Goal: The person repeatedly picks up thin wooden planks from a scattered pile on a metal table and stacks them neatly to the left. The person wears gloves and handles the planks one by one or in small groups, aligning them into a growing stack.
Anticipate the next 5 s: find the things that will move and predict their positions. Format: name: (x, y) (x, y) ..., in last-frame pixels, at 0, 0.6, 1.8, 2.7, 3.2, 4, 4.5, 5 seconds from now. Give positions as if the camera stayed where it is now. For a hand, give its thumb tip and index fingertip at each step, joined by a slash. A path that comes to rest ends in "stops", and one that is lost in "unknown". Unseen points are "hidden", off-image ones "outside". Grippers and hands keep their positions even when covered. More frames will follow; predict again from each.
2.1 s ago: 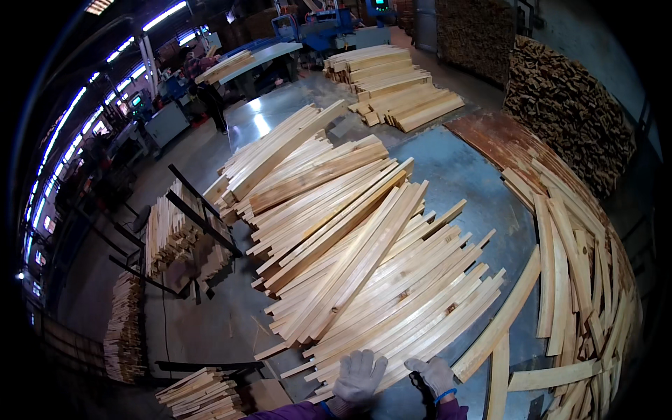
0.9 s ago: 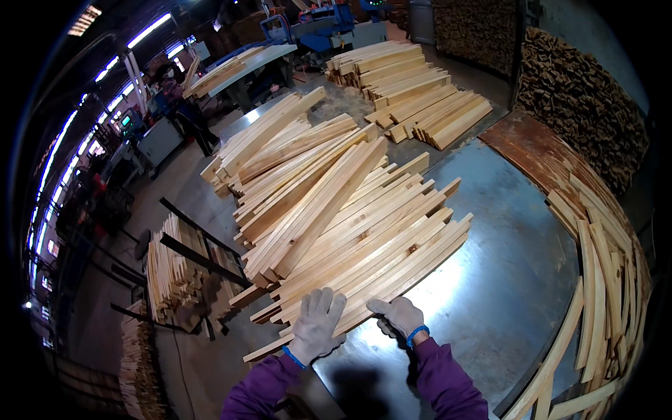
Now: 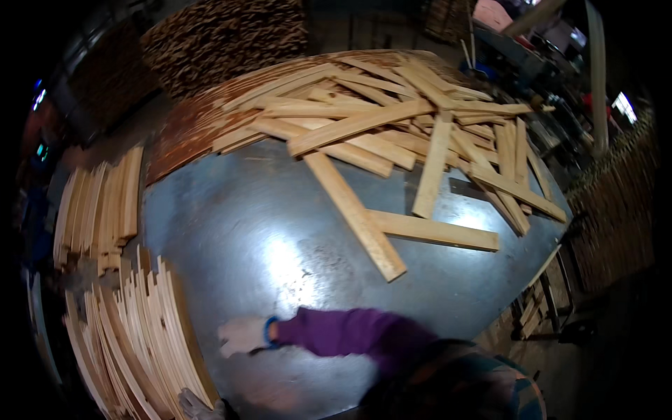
bundle of pale wooden planks: (355, 215) (343, 198) (277, 297) (298, 286) (311, 298) (313, 288) (312, 302) (315, 315)
pale wooden plank: (359, 126) (306, 132) (274, 277) hidden hidden hidden hidden hidden
pale wooden plank: (326, 146) (326, 146) (326, 146) (301, 286) hidden hidden hidden hidden
pale wooden plank: (433, 231) (433, 231) (433, 231) (433, 231) (382, 259) hidden hidden hidden
pale wooden plank: (434, 166) (434, 166) (434, 166) (434, 166) (434, 166) (409, 161) (315, 287) hidden
left hand: (216, 398)/(184, 389) (362, 215)/(335, 205) (292, 299)/(283, 296) (301, 274)/(284, 286) (319, 293)/(303, 298) (335, 294)/(297, 303) (331, 309)/(294, 322) (309, 316)/(300, 306)
right hand: (228, 350)/(234, 334) (342, 127)/(324, 116) (348, 344)/(340, 329) (330, 314)/(325, 279) (376, 256)/(367, 250) (413, 171)/(408, 169) (337, 316)/(339, 318) (343, 314)/(331, 315)

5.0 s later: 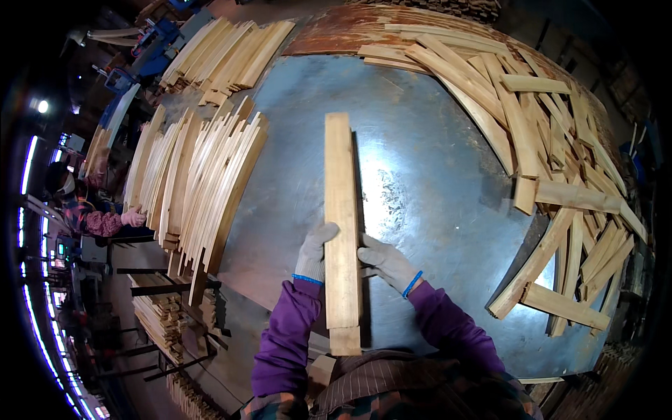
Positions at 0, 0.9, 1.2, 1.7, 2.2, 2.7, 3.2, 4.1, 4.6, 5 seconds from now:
bundle of pale wooden planks: (341, 231) (298, 222) (248, 205) (250, 192) hidden hidden hidden hidden hidden hidden
bundle of tan wooden planks: hidden hidden hidden (499, 99) (510, 106) (509, 109) (442, 98) (379, 185) (354, 212) (353, 216)
pair of wooden planks: hidden hidden hidden (519, 172) (519, 172) (519, 172) (466, 207) (502, 218) (492, 213) (423, 244)
left hand: (336, 228)/(340, 217) (284, 224)/(282, 231) (237, 238)/(224, 229) (254, 234)/(233, 214) (507, 135)/(479, 109) (485, 147)/(478, 110) (424, 143)/(402, 103) (353, 226)/(338, 195) (333, 230)/(364, 234) (350, 243)/(358, 241)
right hand: (362, 247)/(357, 243) (298, 247)/(314, 240) (244, 236)/(255, 239) (413, 185)/(435, 158) (502, 190)/(516, 186) (483, 204)/(486, 196) (428, 215)/(418, 220) (484, 206)/(518, 207) (485, 198)/(508, 202) (431, 247)/(426, 237)

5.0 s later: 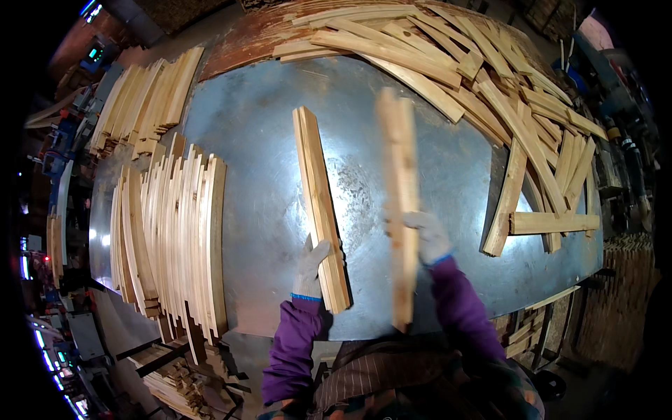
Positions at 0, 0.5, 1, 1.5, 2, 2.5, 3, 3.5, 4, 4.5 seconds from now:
bundle of tan wooden planks: (320, 210) (342, 208) (342, 217) (342, 215) (355, 222) (352, 218) (248, 231) (234, 216) hidden hidden
pale wooden plank: (527, 142) (527, 142) (529, 151) (350, 217) hidden hidden hidden hidden hidden hidden
tan wooden plank: (509, 189) (509, 189) (509, 189) (509, 189) (509, 189) (509, 189) (509, 189) (509, 189) (453, 165) (412, 172)
pale wooden plank: (556, 223) (556, 223) (556, 223) (556, 223) (556, 223) (556, 223) (556, 223) (556, 223) (556, 223) (543, 201)
left hand: (325, 240)/(331, 236) (363, 242)/(315, 231) (355, 232)/(325, 231) (359, 222)/(315, 226) (334, 228)/(340, 219) (333, 230)/(334, 224) (273, 272)/(246, 265) (247, 267)/(221, 254) (481, 179)/(476, 181) (446, 197)/(433, 198)
right hand: (406, 214)/(396, 207) (364, 200)/(364, 201) (532, 175)/(536, 159) (353, 256)/(366, 243) (363, 258)/(370, 212) (370, 241)/(369, 214) (269, 278)/(286, 276) (397, 184)/(406, 162) (484, 185)/(484, 176) (552, 216)/(554, 196)

